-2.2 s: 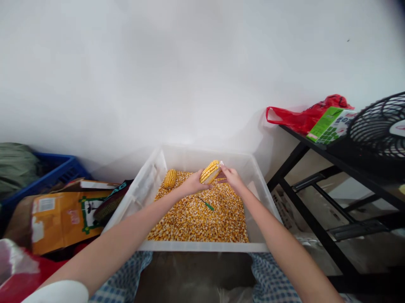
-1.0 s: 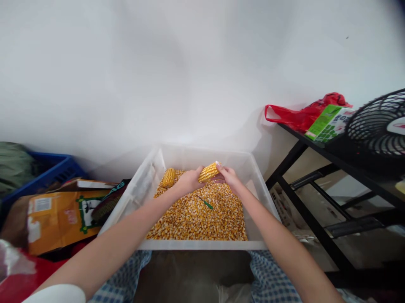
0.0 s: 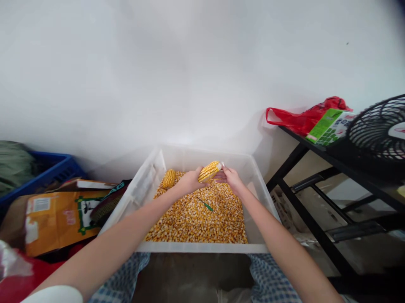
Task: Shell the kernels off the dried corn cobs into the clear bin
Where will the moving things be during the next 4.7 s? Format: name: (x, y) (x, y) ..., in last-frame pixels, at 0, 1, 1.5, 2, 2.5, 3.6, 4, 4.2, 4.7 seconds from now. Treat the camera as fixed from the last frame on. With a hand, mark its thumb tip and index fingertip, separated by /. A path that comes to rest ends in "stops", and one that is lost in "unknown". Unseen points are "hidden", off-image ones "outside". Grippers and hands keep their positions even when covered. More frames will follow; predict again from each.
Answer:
partly shelled yellow corn cob: (209, 172) (209, 173) (209, 172) (210, 175) (211, 175) (210, 181) (214, 178) (215, 179) (212, 172)
left hand: (209, 185)/(205, 171) (209, 183)/(206, 174) (209, 182)/(206, 174) (209, 185)/(206, 176) (210, 187)/(205, 178) (209, 190)/(207, 180) (205, 185)/(210, 174) (209, 189)/(210, 175) (212, 183)/(207, 172)
right hand: (223, 164)/(216, 169) (221, 166)/(216, 170) (221, 166)/(217, 168) (220, 167)/(216, 171) (220, 167)/(217, 170) (219, 170)/(220, 178) (224, 167)/(218, 177) (229, 169)/(223, 179) (227, 161)/(219, 170)

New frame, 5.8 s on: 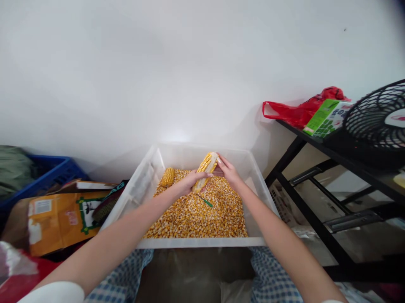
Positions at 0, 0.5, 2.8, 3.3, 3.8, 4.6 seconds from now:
partly shelled yellow corn cob: (206, 171) (208, 173) (217, 168) stops
left hand: (211, 175)/(212, 173) (215, 181)/(214, 181) (221, 182)/(217, 172) (221, 185)/(217, 174) (216, 180)/(211, 171) (219, 180)/(212, 172)
right hand: (219, 162)/(216, 154) (216, 164)/(214, 161) (234, 150)/(222, 155) (241, 151)/(229, 156) (233, 147)/(222, 155) (237, 148)/(222, 155)

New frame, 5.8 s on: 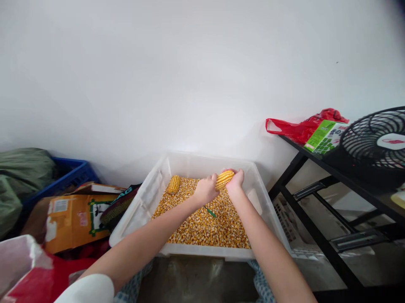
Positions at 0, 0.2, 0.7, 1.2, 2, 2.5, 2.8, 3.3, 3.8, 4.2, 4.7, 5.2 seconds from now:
partly shelled yellow corn cob: (223, 179) (223, 181) (219, 177) (215, 174) (212, 175) (213, 174) (214, 176) (216, 175) (213, 174) (215, 173) (213, 175) (212, 175)
right hand: (241, 168)/(231, 170) (242, 165)/(232, 169) (237, 162)/(229, 168) (230, 166)/(224, 167) (222, 165)/(215, 165) (224, 165)/(217, 167) (224, 165)/(218, 167) (228, 163)/(220, 166) (218, 167)/(216, 165) (224, 162)/(218, 161) (222, 165)/(217, 164) (220, 165)/(217, 165)

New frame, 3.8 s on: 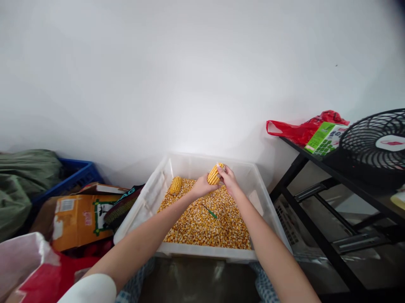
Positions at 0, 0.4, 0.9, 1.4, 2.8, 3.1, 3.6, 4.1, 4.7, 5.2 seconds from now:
left hand: (219, 186)/(216, 178) (219, 185)/(214, 176) (219, 188)/(215, 178) (219, 187)/(216, 178) (219, 188)/(214, 180) (219, 188)/(214, 179) (214, 187)/(211, 177) (207, 182)/(209, 171) (203, 180)/(208, 171) (202, 183)/(208, 175)
right hand: (219, 168)/(217, 166) (225, 163)/(219, 162) (224, 166)/(218, 165) (221, 166)/(218, 165) (227, 164)/(220, 163) (225, 165)/(220, 164) (225, 166)/(218, 169) (224, 166)/(217, 170) (222, 167)/(218, 172) (220, 171)/(217, 176)

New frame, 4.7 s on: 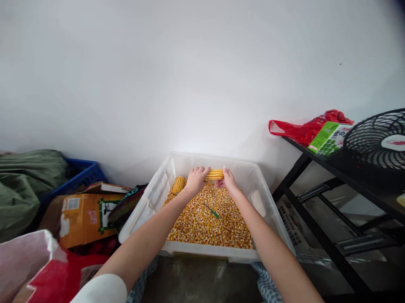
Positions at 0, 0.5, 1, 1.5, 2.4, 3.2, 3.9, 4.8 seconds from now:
partly shelled yellow corn cob: (213, 175) (213, 178) (214, 181) (207, 170) (213, 181) (212, 178) (213, 181) (215, 170)
left hand: (205, 180)/(210, 171) (204, 183)/(211, 174) (204, 184)/(212, 176) (201, 177)/(204, 166) (209, 189)/(211, 178) (210, 186)/(210, 174) (212, 192)/(210, 184) (218, 180)/(214, 167)
right hand: (224, 167)/(220, 172) (222, 171)/(219, 176) (221, 174)/(219, 179) (225, 170)/(221, 174) (221, 174)/(220, 180) (222, 170)/(219, 176) (220, 174)/(219, 177) (229, 172)/(226, 174)

